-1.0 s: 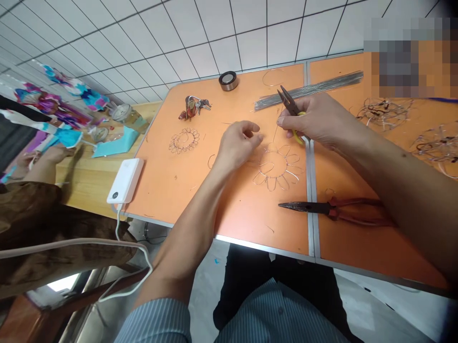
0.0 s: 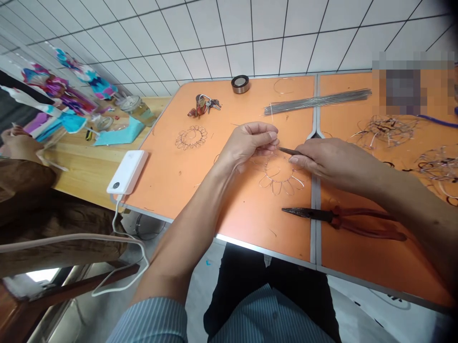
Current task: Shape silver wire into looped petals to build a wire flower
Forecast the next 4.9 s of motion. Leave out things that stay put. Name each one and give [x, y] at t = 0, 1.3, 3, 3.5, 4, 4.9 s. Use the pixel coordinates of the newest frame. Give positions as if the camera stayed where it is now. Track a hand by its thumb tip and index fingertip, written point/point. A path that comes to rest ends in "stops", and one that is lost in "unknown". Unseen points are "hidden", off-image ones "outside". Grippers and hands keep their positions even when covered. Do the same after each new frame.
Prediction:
small yellow-handled pliers: [296, 153] [296, 156] [308, 166] [316, 164] [347, 171] [347, 171]
short silver wire piece: [273, 125] [278, 132] [291, 133] [280, 130] [284, 121] [302, 136]
left hand: [282, 133]/[274, 133] [285, 139]/[278, 138] [294, 148]/[286, 148] [295, 134]/[278, 137] [301, 127]/[281, 132] [302, 138]/[294, 141]
right hand: [290, 157]/[307, 167] [289, 160]/[306, 170] [288, 162]/[308, 178] [300, 163]/[318, 177] [320, 142]/[321, 143] [307, 117]/[318, 122]

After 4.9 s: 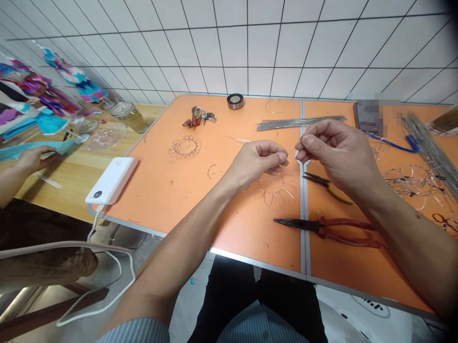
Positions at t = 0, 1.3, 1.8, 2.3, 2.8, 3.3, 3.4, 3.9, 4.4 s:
silver wire flower in progress: [276, 185] hidden [278, 186] [280, 185] [284, 180] [285, 180] [285, 180] [287, 185] [288, 185]
short silver wire piece: [291, 153] [276, 164] [277, 164] [280, 163] [285, 160] [286, 160] [286, 160] [286, 153] [290, 147]
right hand: [296, 138]/[305, 142] [280, 160]/[283, 162] [280, 162]/[285, 163] [285, 158]/[290, 159] [289, 152]/[296, 155] [290, 153]/[296, 155] [288, 153]/[293, 156] [285, 166]/[282, 171] [284, 164]/[285, 169]

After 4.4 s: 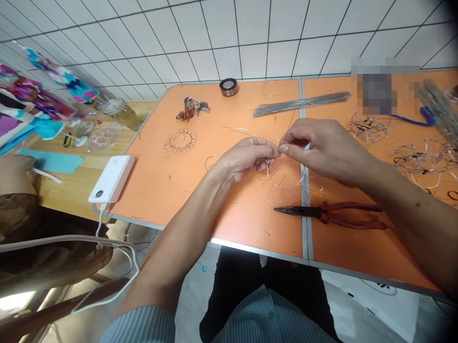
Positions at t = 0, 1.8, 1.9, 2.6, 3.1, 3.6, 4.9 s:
small yellow-handled pliers: hidden [352, 128] [325, 130] [300, 136] [303, 133] [303, 134] [300, 137]
silver wire flower in progress: [288, 171] [281, 156] stops
short silver wire piece: [288, 131] [271, 123] [271, 125] [278, 128] stops
left hand: [276, 155]/[275, 158] [268, 142]/[266, 145] [269, 143]/[267, 146] stops
right hand: [282, 149]/[284, 155] [339, 140]/[338, 146] [327, 134]/[324, 140] [301, 141]/[306, 134] [306, 135]/[307, 133] [307, 136]/[308, 134] [299, 140]/[304, 138]

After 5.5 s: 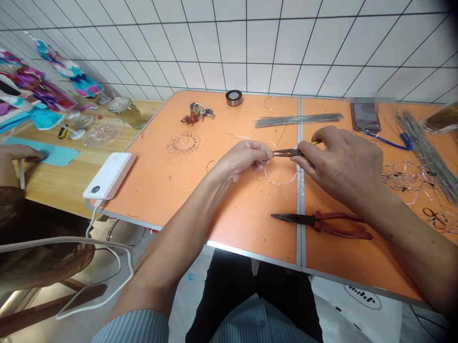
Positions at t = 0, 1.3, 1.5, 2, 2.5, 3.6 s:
small yellow-handled pliers: [296, 152] [293, 153] [294, 154] [293, 155] [310, 145] [292, 149]
short silver wire piece: [280, 139] [274, 141] [271, 141] [267, 141] [266, 139] [261, 141]
right hand: [296, 155]/[302, 155] [294, 155]/[307, 161] [296, 155]/[305, 163] [296, 157]/[304, 164] [308, 143]/[317, 150] [289, 151]/[304, 153]

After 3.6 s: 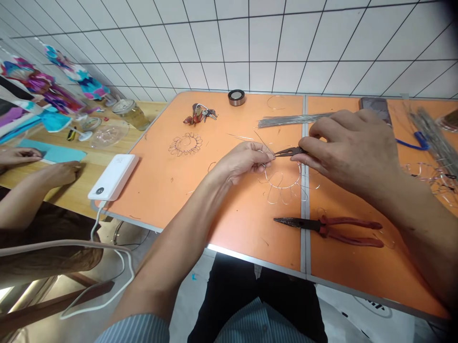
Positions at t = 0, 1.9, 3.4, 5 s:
small yellow-handled pliers: [296, 151] hidden [311, 187] [329, 190]
silver wire flower in progress: [283, 173] [279, 159] [285, 162] [281, 154]
short silver wire piece: [263, 142] [258, 129] hidden hidden
left hand: [273, 158]/[271, 160] [268, 148]/[263, 152] [277, 147]/[277, 152] [265, 143]/[262, 147]

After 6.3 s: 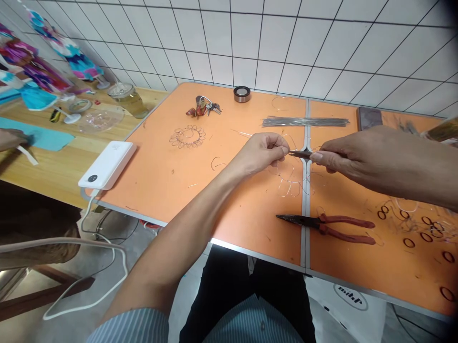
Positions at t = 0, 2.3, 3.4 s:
right hand: [305, 159]/[340, 175] [306, 152]/[331, 175] [304, 149]/[320, 172]

